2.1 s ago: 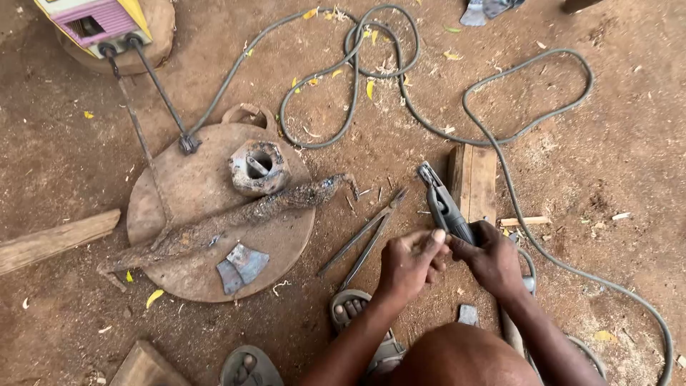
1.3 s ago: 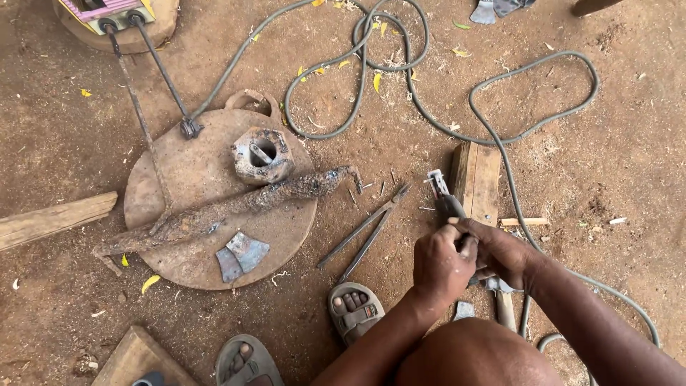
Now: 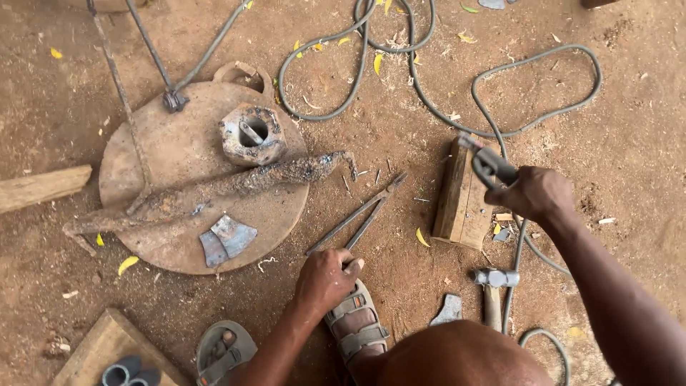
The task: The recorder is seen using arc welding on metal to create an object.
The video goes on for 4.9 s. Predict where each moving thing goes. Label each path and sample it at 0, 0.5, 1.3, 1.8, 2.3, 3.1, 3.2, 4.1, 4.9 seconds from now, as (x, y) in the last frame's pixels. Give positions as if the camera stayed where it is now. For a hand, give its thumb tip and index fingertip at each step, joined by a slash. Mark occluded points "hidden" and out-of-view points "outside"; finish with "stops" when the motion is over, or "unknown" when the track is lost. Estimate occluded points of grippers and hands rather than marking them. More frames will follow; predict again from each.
black electrode holder: (493, 164) (474, 152) (457, 155) hidden hidden (449, 133) stops
short steel pipe piece: hidden hidden outside outside (159, 360) (256, 252) (258, 177) (268, 131) (250, 133)
left hand: (357, 265)/(353, 264) (304, 266)/(301, 267) outside outside outside (174, 341)/(192, 347) (171, 355)/(189, 361) outside outside
right hand: (491, 201)/(514, 198) (465, 187)/(502, 168) (450, 180)/(487, 133) unknown

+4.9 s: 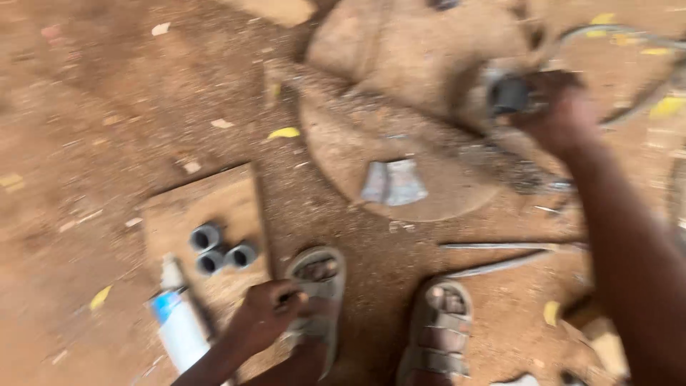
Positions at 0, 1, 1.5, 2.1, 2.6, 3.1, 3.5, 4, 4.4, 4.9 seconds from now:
short steel pipe piece: (508, 94) hidden hidden hidden hidden (537, 83) stops
thin welding rod: hidden hidden (194, 247) (158, 176) outside outside outside outside outside outside
left hand: (303, 297)/(301, 292) (229, 249)/(210, 236) (188, 213)/(197, 218) (80, 27)/(70, 26) outside (599, 301)/(597, 290) (551, 259)/(547, 255) (579, 284)/(589, 282) (633, 290)/(643, 295) outside

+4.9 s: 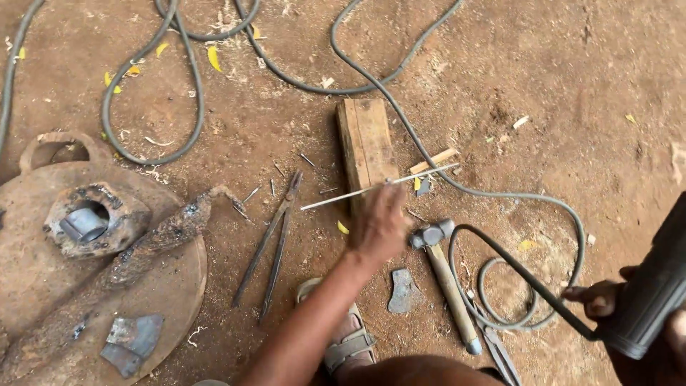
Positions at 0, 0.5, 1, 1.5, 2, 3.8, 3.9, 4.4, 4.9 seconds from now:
black electrode holder: (656, 284) outside (451, 241) (453, 248) (456, 243) (499, 172) (496, 175) (480, 190) (481, 192)
left hand: (401, 212)/(405, 185) (445, 358)/(448, 355) (456, 300)/(437, 286) (441, 303)/(425, 286) (435, 298)/(419, 294) unknown
right hand: (662, 306)/(624, 274) (651, 341)/(637, 325) (453, 279)/(439, 275) (456, 265)/(438, 268) (445, 273)/(432, 272) (491, 172)/(474, 187) (482, 187)/(474, 188) (482, 190)/(467, 205) (482, 194)/(473, 200)

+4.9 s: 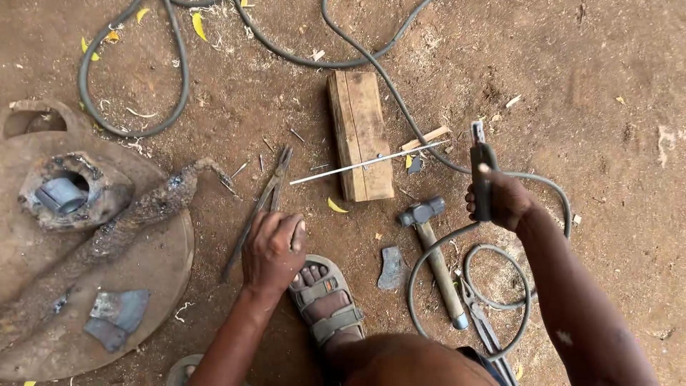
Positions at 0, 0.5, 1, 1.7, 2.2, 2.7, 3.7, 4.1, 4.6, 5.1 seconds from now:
black electrode holder: (481, 172) (475, 170) (469, 172) (469, 174) (463, 175) (459, 177) (461, 171) (453, 172) (453, 172) (457, 166)
thin welding rod: (369, 162) (369, 162) (369, 162) (369, 162) (369, 162) (369, 162) (369, 162) (354, 159) (356, 156) (359, 140)
left hand: (298, 226)/(295, 216) (299, 229)/(298, 218) (300, 230)/(298, 220) (299, 230)/(297, 222) (298, 231)/(296, 225) (298, 233)/(295, 226) (305, 248)/(305, 246) stops
right hand: (481, 175)/(470, 182) (494, 167)/(471, 187) (492, 153)/(463, 172) (471, 168)/(463, 189) (466, 169)/(460, 188) (460, 171)/(454, 186) (465, 161)/(456, 187) (456, 164)/(453, 174) (457, 161)/(449, 187) (462, 157)/(448, 179)

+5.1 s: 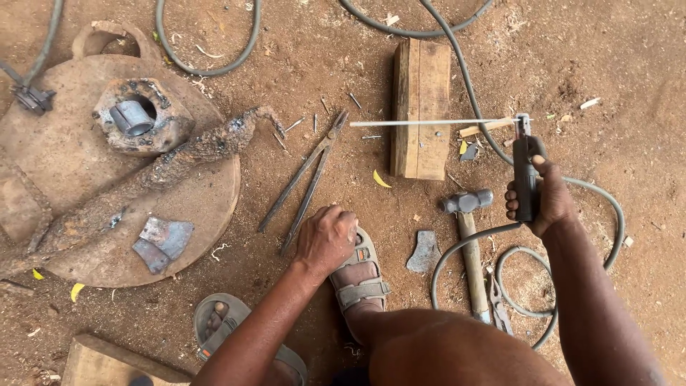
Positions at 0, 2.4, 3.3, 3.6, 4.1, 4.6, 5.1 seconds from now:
thin welding rod: (434, 122) hidden outside outside outside (284, 1) (274, 8)
flat steel axe blade plate: (168, 235) (149, 208) (131, 114) (121, 75) (120, 72) (116, 69) (108, 68)
left hand: (351, 222)/(349, 220) (144, 224)/(137, 236) (111, 133)/(112, 127) (103, 81)/(101, 88) (107, 82)/(102, 79) (114, 78)/(106, 76) (112, 84)/(111, 85)

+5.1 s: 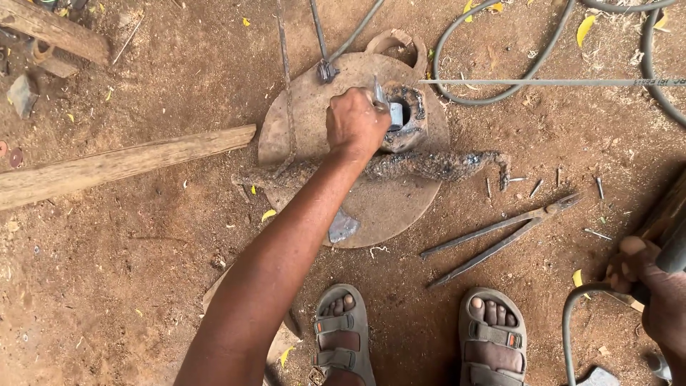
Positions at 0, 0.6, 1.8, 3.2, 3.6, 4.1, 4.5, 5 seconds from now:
black electrode holder: hidden (668, 205) (655, 171) (621, 170) (601, 171) (599, 171) (594, 173) (592, 174)
thin welding rod: (557, 81) (553, 94) (536, 99) (520, 95) (511, 102) (509, 103) (506, 104) (504, 106)
left hand: (375, 109)/(374, 109) (383, 106)/(379, 106) (384, 103)/(381, 101) (386, 106)/(378, 103) (394, 100)/(375, 103) (403, 100)/(379, 107) (392, 98)/(379, 102) (385, 103)/(377, 108)
right hand: (633, 251)/(628, 276) (601, 247)/(608, 258) (580, 243)/(587, 244) (561, 229)/(574, 229) (554, 232)/(564, 228) stops

